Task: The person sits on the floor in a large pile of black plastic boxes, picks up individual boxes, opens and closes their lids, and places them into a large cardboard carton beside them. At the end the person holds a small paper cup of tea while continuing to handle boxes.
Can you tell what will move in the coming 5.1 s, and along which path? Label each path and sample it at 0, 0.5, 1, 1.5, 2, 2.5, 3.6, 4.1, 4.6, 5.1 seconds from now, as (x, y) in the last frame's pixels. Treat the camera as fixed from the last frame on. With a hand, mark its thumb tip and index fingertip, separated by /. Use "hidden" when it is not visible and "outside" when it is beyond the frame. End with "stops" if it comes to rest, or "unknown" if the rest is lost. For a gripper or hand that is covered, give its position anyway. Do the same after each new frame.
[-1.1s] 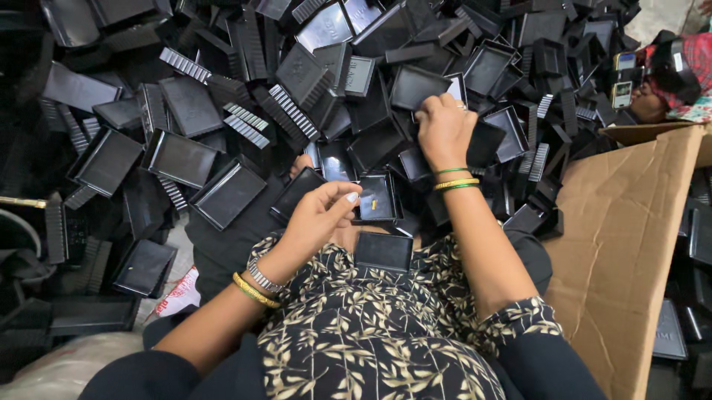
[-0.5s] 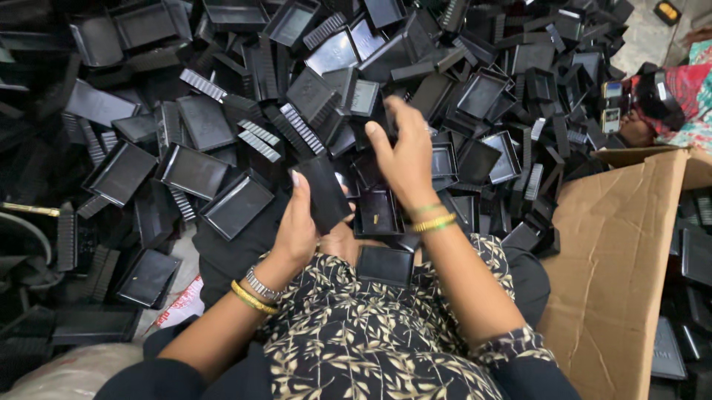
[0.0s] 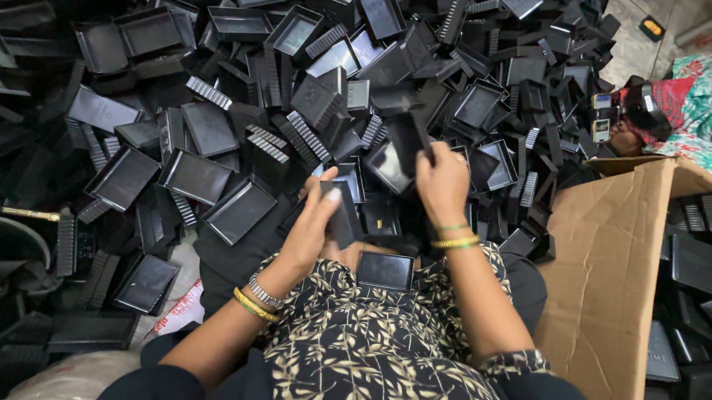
black plastic box with ribbed edge: (342, 213) (382, 226) (378, 231) (462, 220) hidden hidden hidden hidden hidden hidden
black plastic box with ribbed edge: hidden hidden hidden hidden hidden (401, 192) (409, 232) (415, 241) (410, 251) hidden
open black plastic box half: (398, 153) (441, 166) stops
left hand: (332, 196)/(337, 171) (370, 227)/(359, 179) (376, 237)/(366, 190) (362, 216)/(370, 203) (364, 226)/(371, 219) (355, 193)/(358, 181) (424, 250)/(409, 216) (408, 247)/(407, 202) (401, 232)/(410, 215) (373, 232)/(381, 216)
right hand: (419, 152)/(424, 146) (381, 263)/(386, 217) (378, 265)/(386, 218) (491, 242)/(480, 248) (463, 209)/(468, 202) (423, 206)/(422, 186) (425, 258)/(438, 225) (430, 264)/(435, 230) (425, 280)/(431, 246) (648, 358)/(687, 338)

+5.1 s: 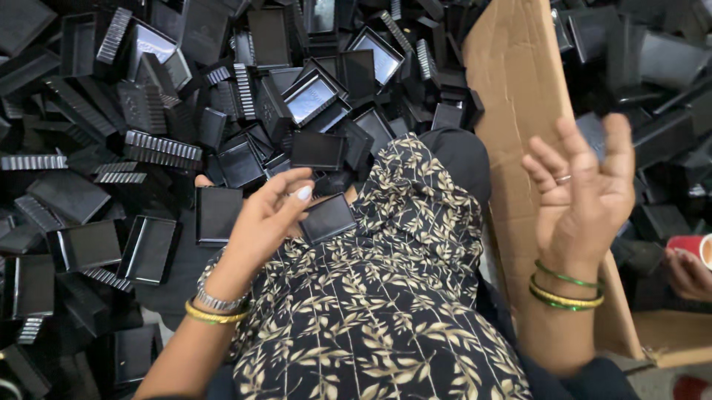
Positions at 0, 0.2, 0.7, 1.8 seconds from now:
red paper cup of tea: (692, 250) (692, 250) (704, 259) (700, 221)
left hand: (305, 193)/(308, 174) (290, 203)/(297, 183) (250, 203)/(257, 182) (217, 206)/(197, 188)
right hand: (583, 156)/(613, 116) (584, 196)/(602, 175) (649, 247)/(707, 253) (670, 223)/outside

